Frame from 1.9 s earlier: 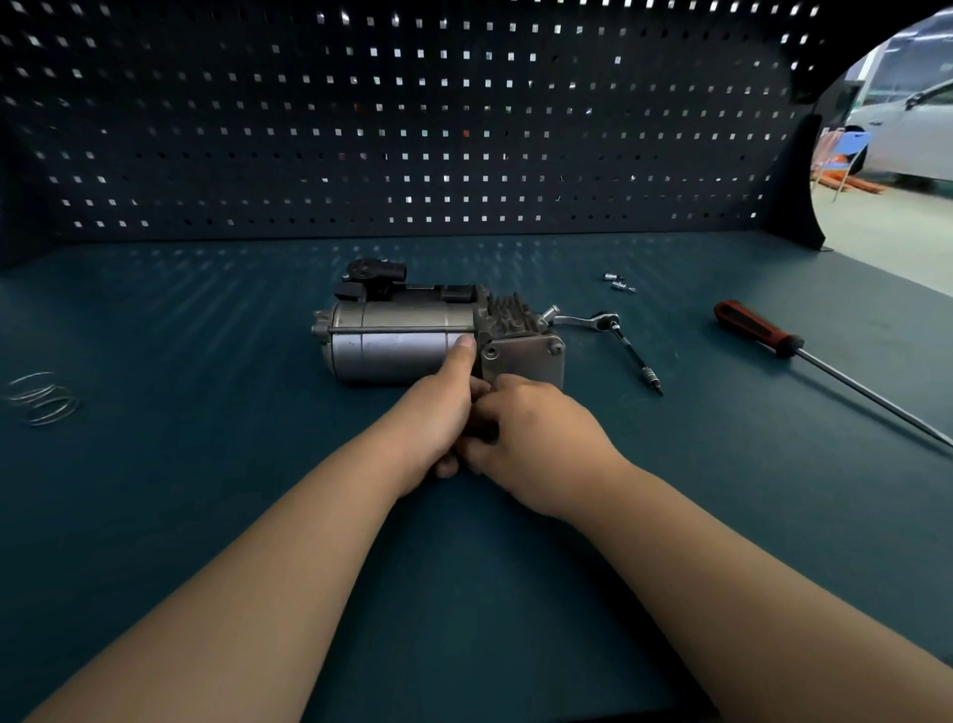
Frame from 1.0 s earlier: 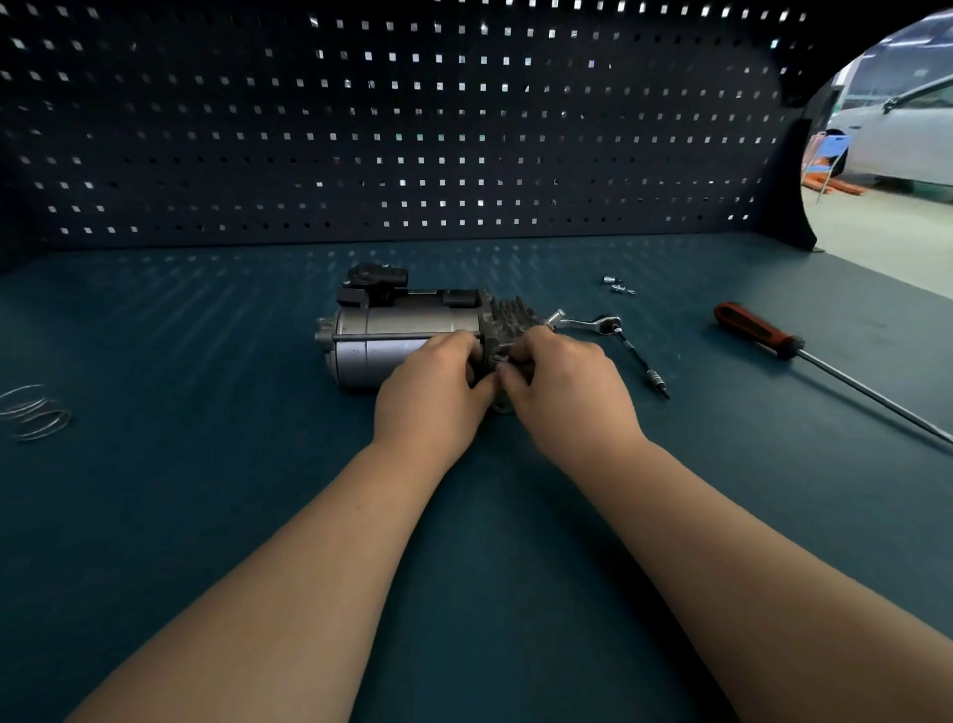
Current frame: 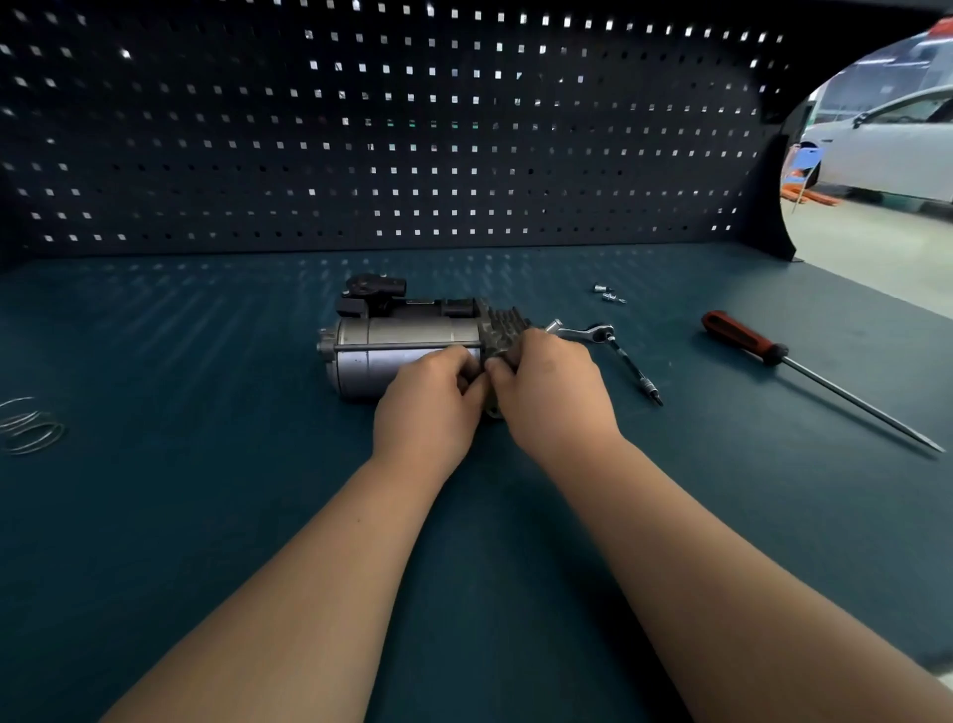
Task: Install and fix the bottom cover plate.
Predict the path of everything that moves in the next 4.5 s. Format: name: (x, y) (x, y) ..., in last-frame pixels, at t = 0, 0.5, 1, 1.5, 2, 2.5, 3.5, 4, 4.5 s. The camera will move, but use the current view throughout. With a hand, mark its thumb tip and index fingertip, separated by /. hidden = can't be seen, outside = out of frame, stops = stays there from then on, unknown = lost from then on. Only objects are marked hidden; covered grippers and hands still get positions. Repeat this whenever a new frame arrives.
left hand: (484, 369)/(476, 385) (496, 376)/(477, 384) (487, 380)/(482, 387) (482, 361)/(475, 377) (471, 348)/(509, 410) (474, 347)/(520, 412) (487, 386)/(490, 405) (500, 409)/(487, 398) (494, 407)/(484, 394)
right hand: (493, 353)/(516, 371) (505, 345)/(510, 378) (493, 353)/(517, 368) (496, 361)/(505, 401) (442, 466)/(431, 467) (453, 446)/(448, 455) (563, 410)/(572, 413) (555, 410)/(568, 418) (555, 410)/(564, 419)

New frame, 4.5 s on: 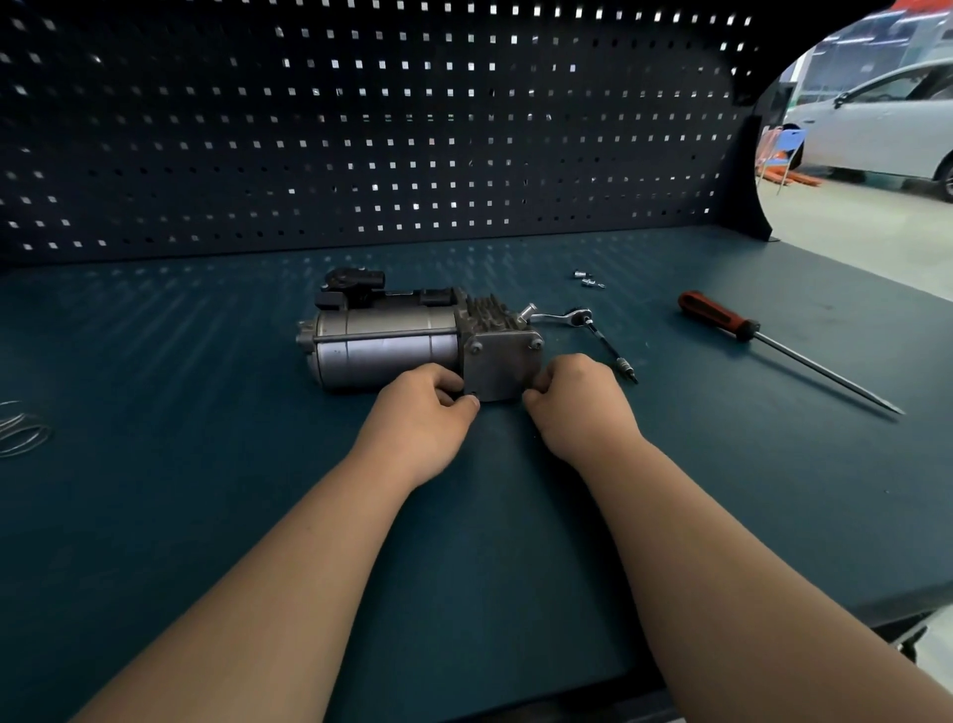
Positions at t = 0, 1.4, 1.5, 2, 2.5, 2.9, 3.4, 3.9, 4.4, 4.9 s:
left hand: (474, 391)/(464, 380) (499, 417)/(491, 372) (499, 416)/(492, 371) (500, 416)/(492, 371) (499, 412)/(489, 374) (430, 342)/(454, 359) (443, 351)/(462, 369) (453, 355)/(472, 373) (460, 362)/(476, 380) (477, 377)/(483, 388)

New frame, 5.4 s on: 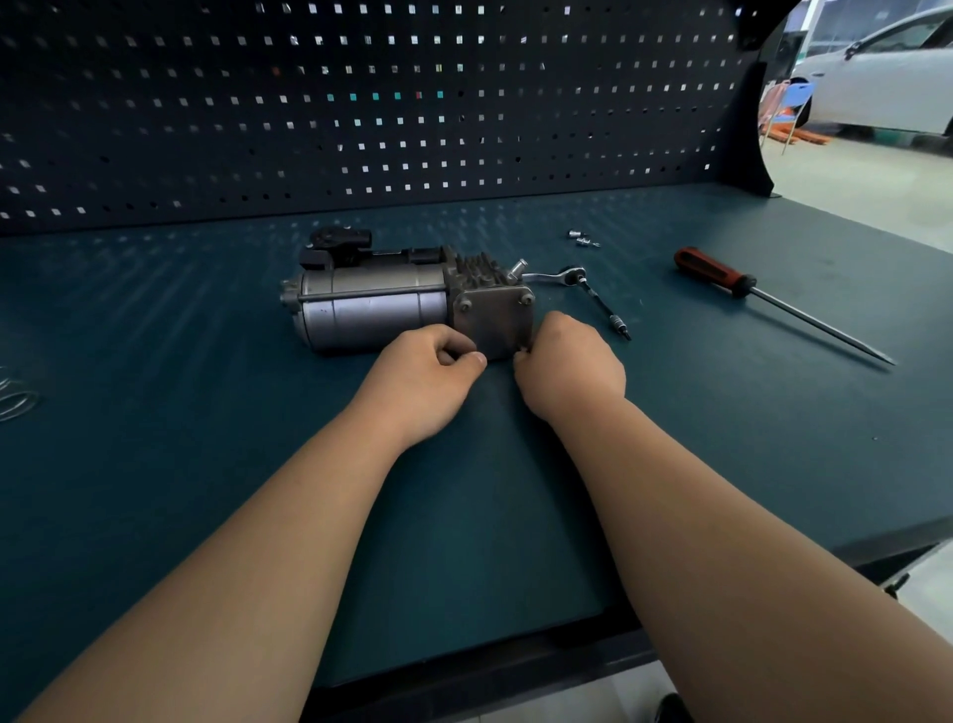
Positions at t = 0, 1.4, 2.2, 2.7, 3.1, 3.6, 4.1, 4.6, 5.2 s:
left hand: (482, 350)/(480, 351) (481, 352)/(480, 353) (483, 354)/(481, 353) (462, 345)/(455, 337) (474, 351)/(453, 329) (471, 354)/(452, 330) (426, 346)/(402, 258) (419, 354)/(395, 274) (441, 341)/(393, 262)

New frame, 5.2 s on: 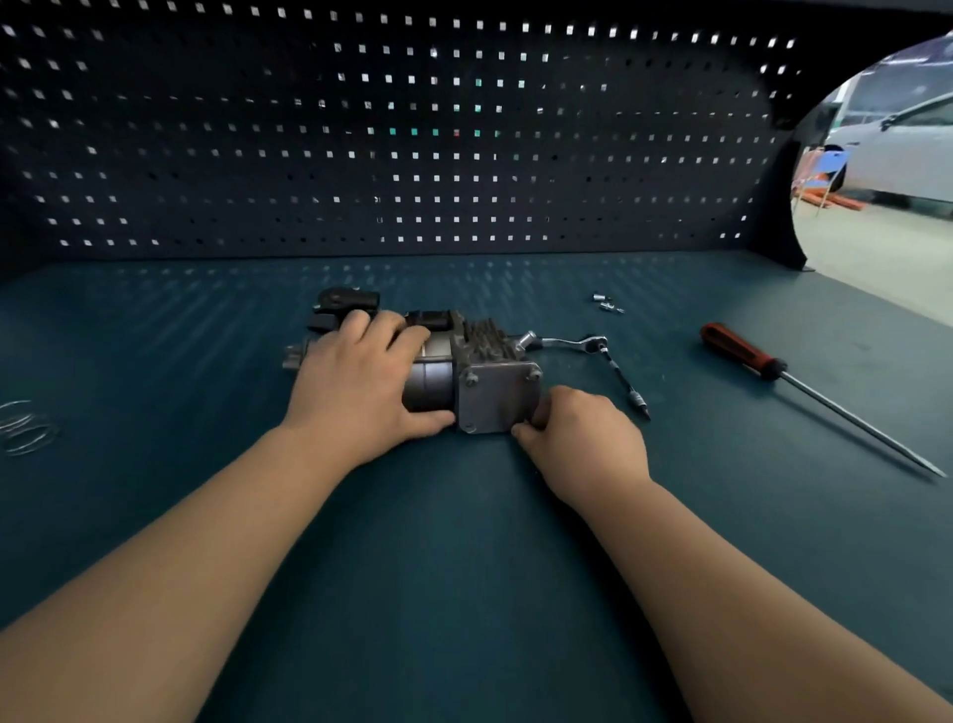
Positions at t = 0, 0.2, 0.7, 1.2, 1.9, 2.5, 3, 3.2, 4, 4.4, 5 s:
left hand: (453, 410)/(414, 326) (488, 410)/(442, 345) (483, 400)/(444, 341) (483, 396)/(446, 341) (484, 393)/(448, 338) (483, 396)/(449, 342) (372, 323)/(421, 352) (370, 318)/(430, 344) (446, 421)/(432, 322) stops
right hand: (520, 414)/(540, 417) (515, 415)/(540, 422) (521, 412)/(545, 423) (527, 417)/(545, 419) (538, 405)/(547, 438) (526, 396)/(545, 431) (405, 426)/(433, 424) (426, 430)/(440, 421) (469, 428)/(477, 428) (465, 431)/(473, 426) (469, 422)/(484, 424)

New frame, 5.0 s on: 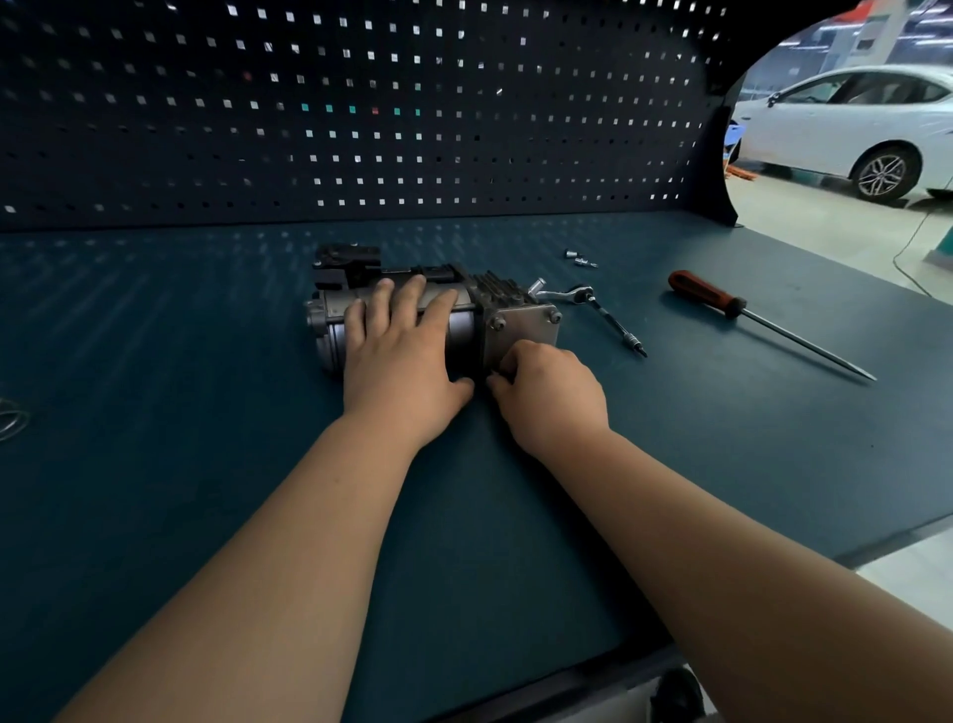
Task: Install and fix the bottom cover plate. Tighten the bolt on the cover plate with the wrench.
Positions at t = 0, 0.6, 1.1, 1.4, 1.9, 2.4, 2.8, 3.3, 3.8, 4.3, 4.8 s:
silver air compressor with cover plate: (436, 312) (436, 311) (436, 313) (436, 314) (436, 314) (439, 316) (429, 281) (426, 274) (438, 275) stops
ratchet wrench with extension bar: (582, 294) (582, 294) (582, 294) (582, 294) (582, 294) (582, 294) (582, 294) (582, 294) (579, 340) (592, 338) (607, 314)
socket with silver bit: (584, 262) (584, 262) (584, 262) (584, 262) (584, 262) (584, 262) (584, 262) (588, 260) (584, 285) (577, 321) (588, 292)
left hand: (470, 371)/(448, 276) (470, 371)/(446, 276) (470, 371)/(447, 277) (470, 371)/(447, 277) (470, 370)/(446, 277) (482, 366)/(444, 272) (459, 322)/(424, 244) (435, 326)/(424, 255) (591, 388)/(543, 377) (588, 378)/(576, 382) (560, 373)/(522, 376)
right hand: (491, 369)/(503, 371) (491, 373)/(505, 370) (489, 368)/(503, 369) (490, 354)/(510, 383) (489, 363)/(511, 379) (555, 302)/(580, 345) (622, 277)/(620, 283) (588, 254)/(593, 268) (591, 345)/(593, 339) (582, 324)/(594, 348) (598, 283)/(589, 314)

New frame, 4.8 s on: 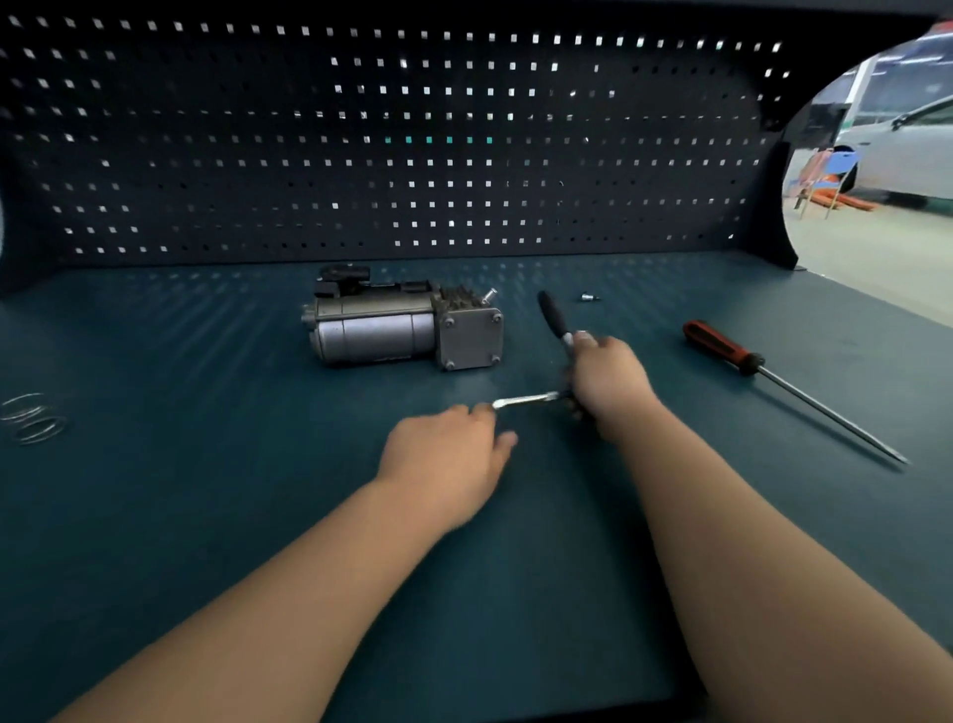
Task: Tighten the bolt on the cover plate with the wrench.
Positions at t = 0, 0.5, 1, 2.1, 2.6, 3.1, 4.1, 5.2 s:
silver air compressor with cover plate: (405, 321) (405, 321) (405, 321) (405, 321) (405, 321) (405, 321) (405, 321) (244, 400)
ratchet wrench with extension bar: (570, 365) (460, 396) (401, 403) (385, 409) (494, 416) (434, 391) (427, 366) (517, 362)
socket with black bit: (603, 396) (603, 396) (603, 396) (603, 396) (603, 396) (356, 256) (587, 350) (587, 350)
socket with silver bit: (569, 340) (507, 343) (489, 366) (484, 384) (526, 405) (456, 380) (322, 243) (407, 350)
left hand: (508, 423)/(478, 422) (418, 321)/(454, 343) (491, 392)/(471, 412) (478, 401)/(459, 418) (494, 420)/(472, 427) (450, 392)/(432, 406) (360, 245)/(413, 292) (384, 388)/(368, 301)
right hand: (575, 332)/(571, 362) (504, 343)/(510, 358) (498, 351)/(506, 371) (482, 363)/(501, 385) unknown

